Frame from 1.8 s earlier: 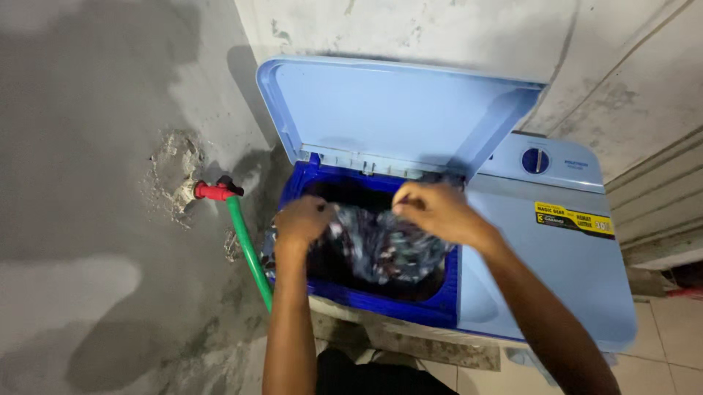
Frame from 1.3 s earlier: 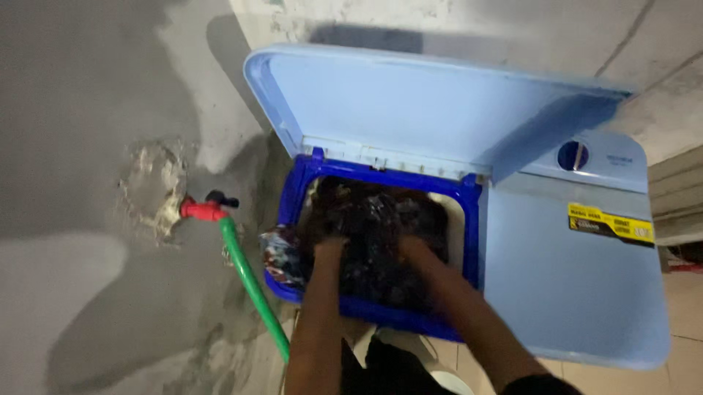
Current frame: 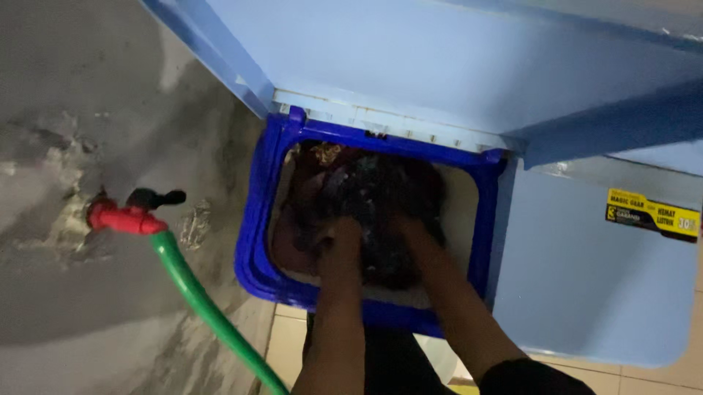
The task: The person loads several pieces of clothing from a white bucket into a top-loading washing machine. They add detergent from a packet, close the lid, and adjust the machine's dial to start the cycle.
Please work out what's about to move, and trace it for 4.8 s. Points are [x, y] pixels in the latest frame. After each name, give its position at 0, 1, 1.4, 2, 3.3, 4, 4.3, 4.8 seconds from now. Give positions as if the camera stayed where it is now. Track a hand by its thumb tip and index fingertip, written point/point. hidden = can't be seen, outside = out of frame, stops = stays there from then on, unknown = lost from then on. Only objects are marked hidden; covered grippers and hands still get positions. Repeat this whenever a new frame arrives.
blue-grey floral garment: [373, 208] [378, 201] [373, 212] [358, 220] [364, 209] [371, 206] hidden hidden
left hand: [363, 234]/[347, 217] [364, 227]/[347, 215] [350, 192]/[335, 180] [342, 163]/[328, 153] [346, 203]/[329, 196] [355, 214]/[341, 196] [361, 254]/[334, 222] [336, 273]/[323, 250]
right hand: [382, 227]/[387, 217] [378, 219]/[383, 212] [381, 202]/[386, 196] [359, 198]/[365, 193] [358, 242]/[363, 235] unknown

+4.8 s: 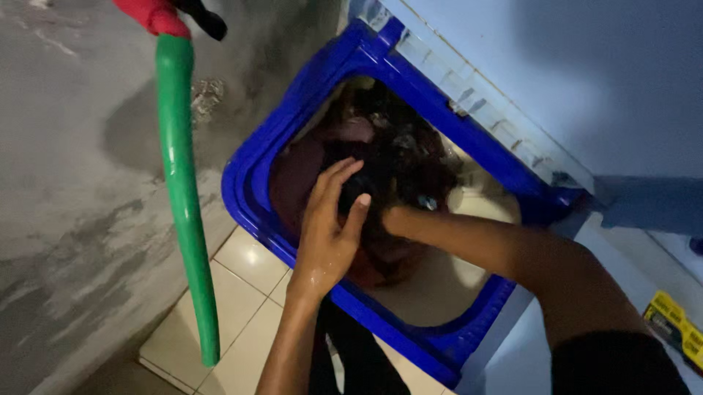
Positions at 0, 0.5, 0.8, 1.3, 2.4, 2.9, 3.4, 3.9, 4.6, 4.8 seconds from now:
blue-grey floral garment: hidden hidden hidden hidden hidden [395, 176] [395, 158] [373, 199] [357, 204] [363, 208]
left hand: [366, 195]/[359, 162] [364, 177]/[363, 153] [370, 170]/[369, 146] [366, 181]/[362, 155] [371, 166]/[375, 150] [375, 170]/[373, 156] [378, 168]/[377, 155] [380, 180]/[378, 158] [296, 106]/[329, 94] [298, 112]/[325, 99]

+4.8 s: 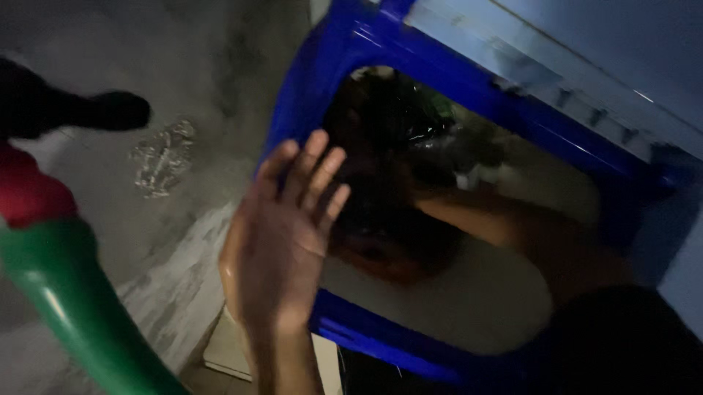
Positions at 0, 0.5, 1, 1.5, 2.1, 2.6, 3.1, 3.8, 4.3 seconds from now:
blue-grey floral garment: [379, 197] [385, 186] [407, 167] [394, 166] [372, 169] stops
left hand: [251, 190]/[294, 146] [276, 192]/[315, 148] [274, 195]/[310, 154] [268, 200]/[295, 161] [296, 221]/[305, 208] outside outside outside outside
right hand: [389, 207]/[375, 177] [371, 212]/[362, 186] [368, 226]/[365, 203] [355, 230]/[358, 211] [425, 336]/[458, 313] outside outside outside outside

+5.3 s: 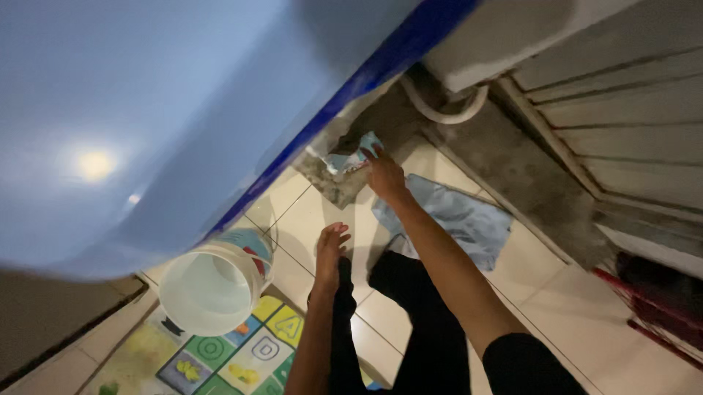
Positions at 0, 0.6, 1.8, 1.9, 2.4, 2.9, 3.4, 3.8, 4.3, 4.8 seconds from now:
Daia detergent packet: [354, 156] [354, 165] [27, 327] [10, 317] outside outside outside hidden hidden hidden
left hand: [336, 229]/[341, 226] [332, 237]/[338, 232] outside outside outside unknown
right hand: [371, 174]/[364, 149] [366, 163]/[361, 159] outside outside outside outside outside unknown

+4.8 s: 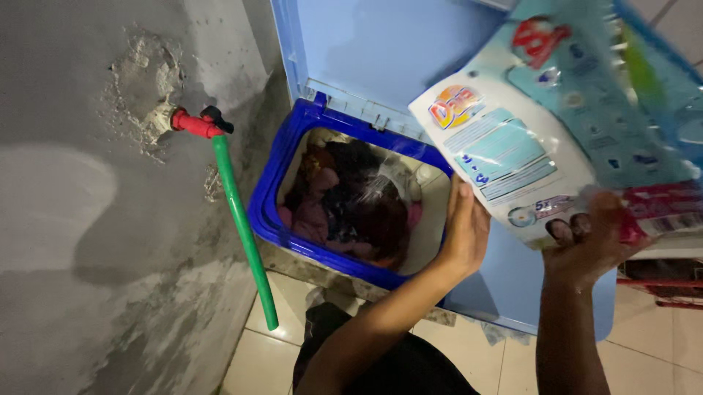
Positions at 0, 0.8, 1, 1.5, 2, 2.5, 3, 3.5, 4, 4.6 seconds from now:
Daia detergent packet: [560, 126] [560, 136] [548, 122] [486, 105] [581, 160] [616, 161] [497, 122] [564, 200] [567, 253] outside
left hand: [465, 185]/[477, 160] [467, 189]/[471, 161] [466, 186]/[470, 152] [421, 173]/[423, 142] [508, 214]/[502, 180] [543, 200]/[550, 192] [425, 178]/[431, 155] [499, 241]/[496, 217] [534, 255]/[529, 224] outside
right hand: [596, 199]/[625, 201] [613, 211]/[613, 208] [606, 197]/[605, 193] [561, 161]/[554, 151] [678, 256]/[649, 232] [669, 249]/[672, 238] [538, 171]/[553, 169] [598, 260]/[590, 255] [557, 308]/[553, 299] outside

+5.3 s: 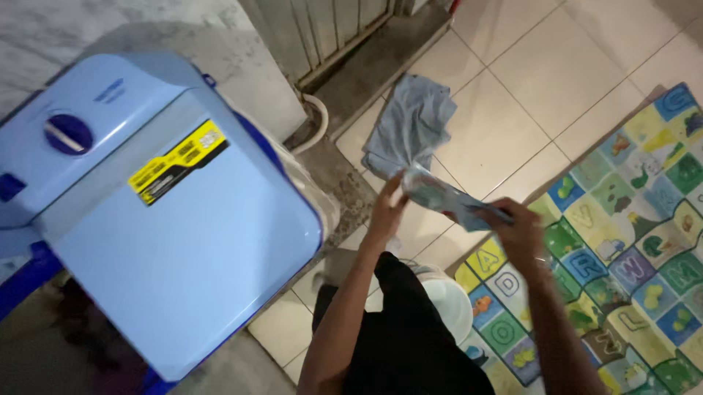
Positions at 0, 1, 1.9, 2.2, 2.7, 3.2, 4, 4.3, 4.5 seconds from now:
Daia detergent packet: [445, 200] [357, 174] hidden hidden hidden hidden hidden hidden hidden
light blue washer lid: [13, 250] [13, 250] [13, 250] [13, 250] [13, 250] outside outside outside outside
left hand: [408, 197]/[400, 176] [373, 216]/[372, 213] [268, 383]/[284, 352] outside outside unknown
right hand: [481, 216]/[483, 213] [360, 183]/[355, 184] [124, 362]/[106, 303] outside outside unknown

